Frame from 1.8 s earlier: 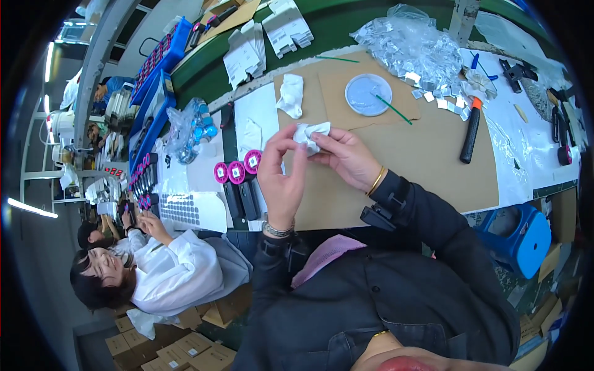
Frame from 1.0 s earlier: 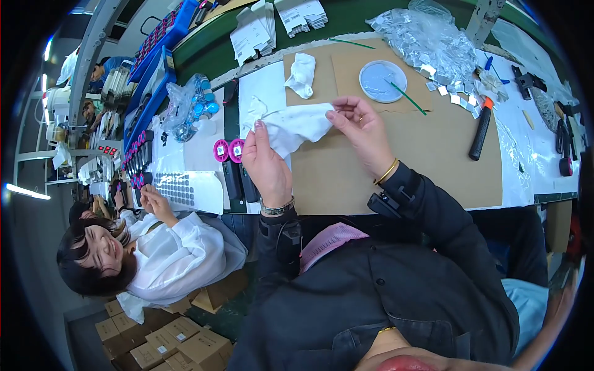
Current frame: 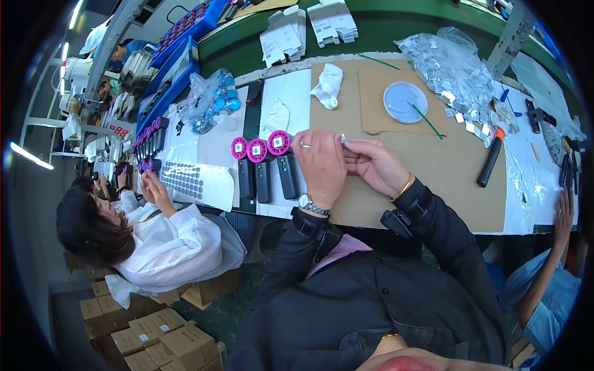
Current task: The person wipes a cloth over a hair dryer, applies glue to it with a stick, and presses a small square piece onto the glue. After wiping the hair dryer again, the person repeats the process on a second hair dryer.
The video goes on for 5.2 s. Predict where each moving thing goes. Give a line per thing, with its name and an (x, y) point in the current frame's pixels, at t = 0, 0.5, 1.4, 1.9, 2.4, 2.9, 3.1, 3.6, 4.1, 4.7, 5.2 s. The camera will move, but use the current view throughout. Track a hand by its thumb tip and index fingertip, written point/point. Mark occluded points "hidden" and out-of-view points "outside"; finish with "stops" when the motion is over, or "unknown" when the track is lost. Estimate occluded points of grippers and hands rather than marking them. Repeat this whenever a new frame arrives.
white cloth: (343, 140) (352, 143) (342, 129) (295, 98) (307, 77) (318, 69) (318, 69) (318, 69) (318, 69) hidden hidden
left hand: (337, 138)/(335, 131) (347, 139)/(355, 128) (336, 120)/(346, 130) (283, 84)/(298, 97) (303, 71)/(313, 78) (310, 83)/(320, 93) (335, 129)/(336, 138) (343, 168)/(336, 181) (339, 169)/(334, 179) (329, 172)/(328, 186) (326, 177)/(325, 194)
right hand: (351, 141)/(336, 143) (355, 138)/(343, 137) (340, 148)/(332, 144) (348, 139)/(336, 139) (349, 137)/(339, 137) (354, 133)/(343, 135) (360, 130)/(349, 133) (361, 130)/(348, 135) (359, 132)/(346, 138) (351, 133)/(337, 138) (349, 133)/(335, 139)

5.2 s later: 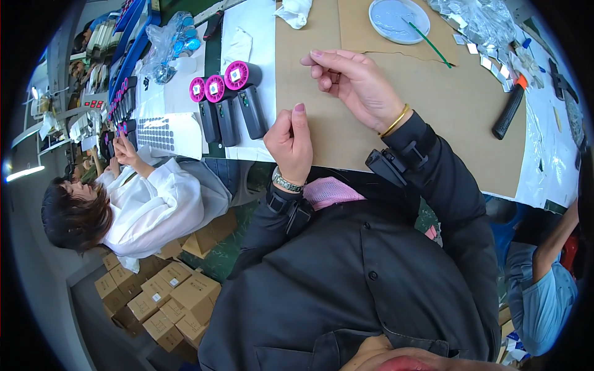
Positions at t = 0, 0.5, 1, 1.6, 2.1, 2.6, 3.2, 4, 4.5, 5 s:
black and pink hair dryer: (247, 96) (247, 96) (247, 96) (247, 96) (245, 95) (245, 94) (248, 95) (163, 123) stops
left hand: (298, 109)/(299, 129) (295, 113)/(301, 135) (282, 114)/(303, 118) (242, 124)/(221, 120) (256, 122)/(224, 114) (242, 125)/(223, 116) (249, 126)/(226, 118) (252, 112)/(236, 107) (265, 71)/(261, 69) (252, 41)/(238, 53)

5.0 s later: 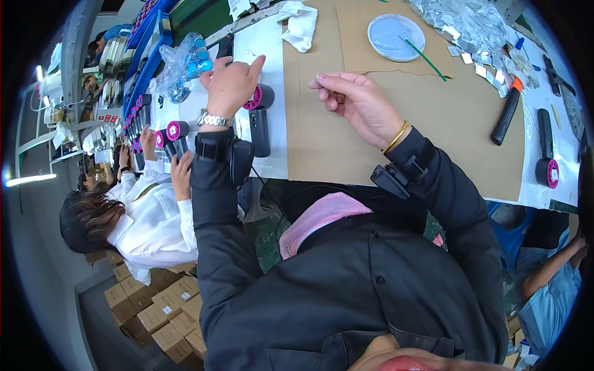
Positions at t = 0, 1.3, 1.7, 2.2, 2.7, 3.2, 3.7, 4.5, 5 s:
white wiping cloth: (246, 58) (304, 165) (275, 168) (309, 167) (312, 184) (330, 224) (300, 218) (319, 211) (322, 212)
left hand: (260, 64)/(248, 76) (302, 158)/(299, 151) (264, 164)/(260, 159) (305, 159)/(304, 154) (306, 169)/(305, 163) (324, 211)/(324, 204) (278, 214)/(281, 205) (307, 202)/(300, 196) (313, 221)/(309, 208)

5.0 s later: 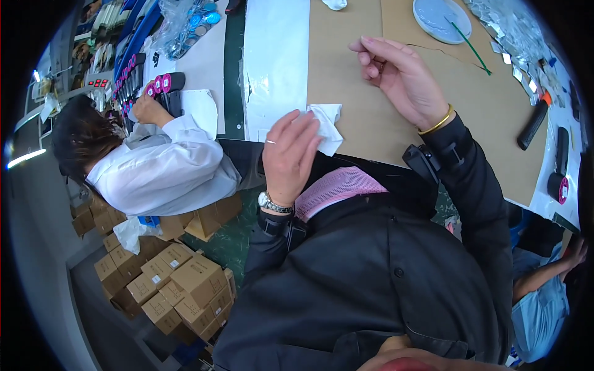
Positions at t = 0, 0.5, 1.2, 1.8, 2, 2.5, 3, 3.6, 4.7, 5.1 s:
white wiping cloth: (325, 127) (328, 55) (339, 111) (328, 129) (325, 122) (295, 113) (329, 122) (401, 69) (382, 105) (378, 119)
left hand: (315, 139)/(312, 123) (334, 79)/(323, 49) (330, 147)/(330, 113) (317, 152)/(319, 133) (300, 135)/(298, 118) (261, 124)/(268, 100) (327, 141)/(332, 130) (324, 105)/(325, 105) (317, 100)/(323, 100) (316, 100)/(323, 97)
right hand: (370, 40)/(350, 48) (389, 31)/(368, 40) (391, 26)/(369, 37) (376, 18)/(354, 27) (375, 12)/(353, 21) (358, 105)/(347, 103) (343, 144)/(330, 131) (391, 107)/(395, 77) (376, 151)/(376, 118) (374, 167)/(370, 135)

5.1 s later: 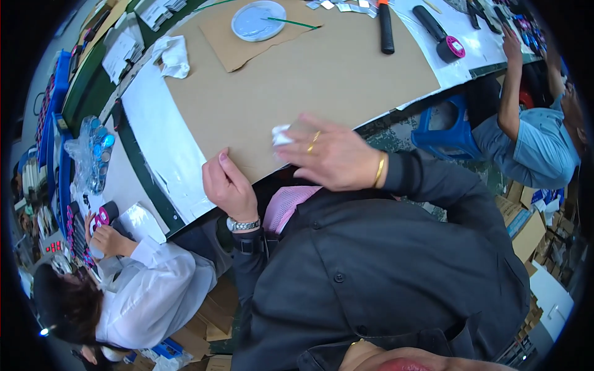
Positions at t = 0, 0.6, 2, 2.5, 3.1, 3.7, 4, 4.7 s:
white wiping cloth: (282, 136) (377, 108) (190, 55) stops
black and pink hair dryer: (440, 35) (440, 35) (440, 35) (425, 25) (313, 91) (257, 118) (263, 117) (263, 117)
left hand: (222, 157)/(226, 151) (219, 157)/(221, 151) (152, 84)/(152, 89) (159, 137)/(183, 112) (160, 150)/(206, 108) (218, 143)/(231, 129) (236, 125)/(227, 110) (256, 101)/(247, 85)
right hand: (302, 173)/(279, 151) (390, 110)/(381, 92) (422, 40)/(417, 41) (422, 32)/(430, 19) (331, 95)/(306, 89) (296, 117)/(273, 121) (326, 39)/(320, 24) (302, 15)/(306, 8)

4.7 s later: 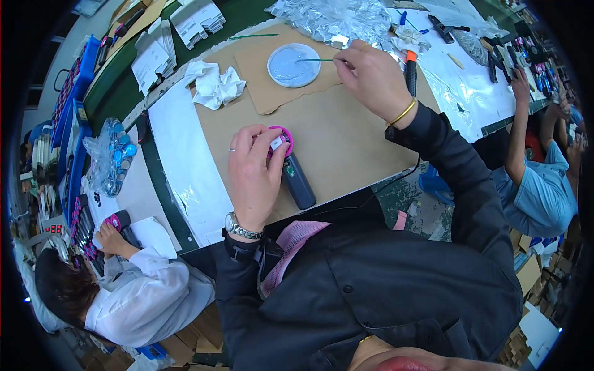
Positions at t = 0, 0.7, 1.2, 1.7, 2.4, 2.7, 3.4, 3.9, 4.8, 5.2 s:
black and pink hair dryer: (290, 167) (290, 167) (292, 163) (297, 148) stops
thin green stick: (321, 60) (323, 61) (318, 61) (326, 58) (327, 51) (328, 55) (318, 53) (331, 54) (323, 107) (315, 124)
small white square piece: (277, 143) (280, 145) (286, 150) (290, 136) hidden hidden hidden hidden hidden hidden
left hand: (283, 148)/(278, 131) (284, 153)/(278, 139) (289, 158)/(289, 141) (292, 138)/(293, 125) (296, 138)/(299, 127) (293, 141)/(297, 128) (294, 139)/(294, 130) (292, 142)/(292, 130) (292, 143)/(294, 135) (293, 142)/(294, 136)
right hand: (337, 65)/(341, 59) (334, 59)/(341, 59) (335, 56)/(334, 62) (344, 58)/(341, 60) (350, 52)/(343, 56) (343, 53)/(342, 54) (333, 53)/(332, 55) (347, 54)/(344, 57) (351, 113)/(348, 107) (348, 135)/(331, 126)

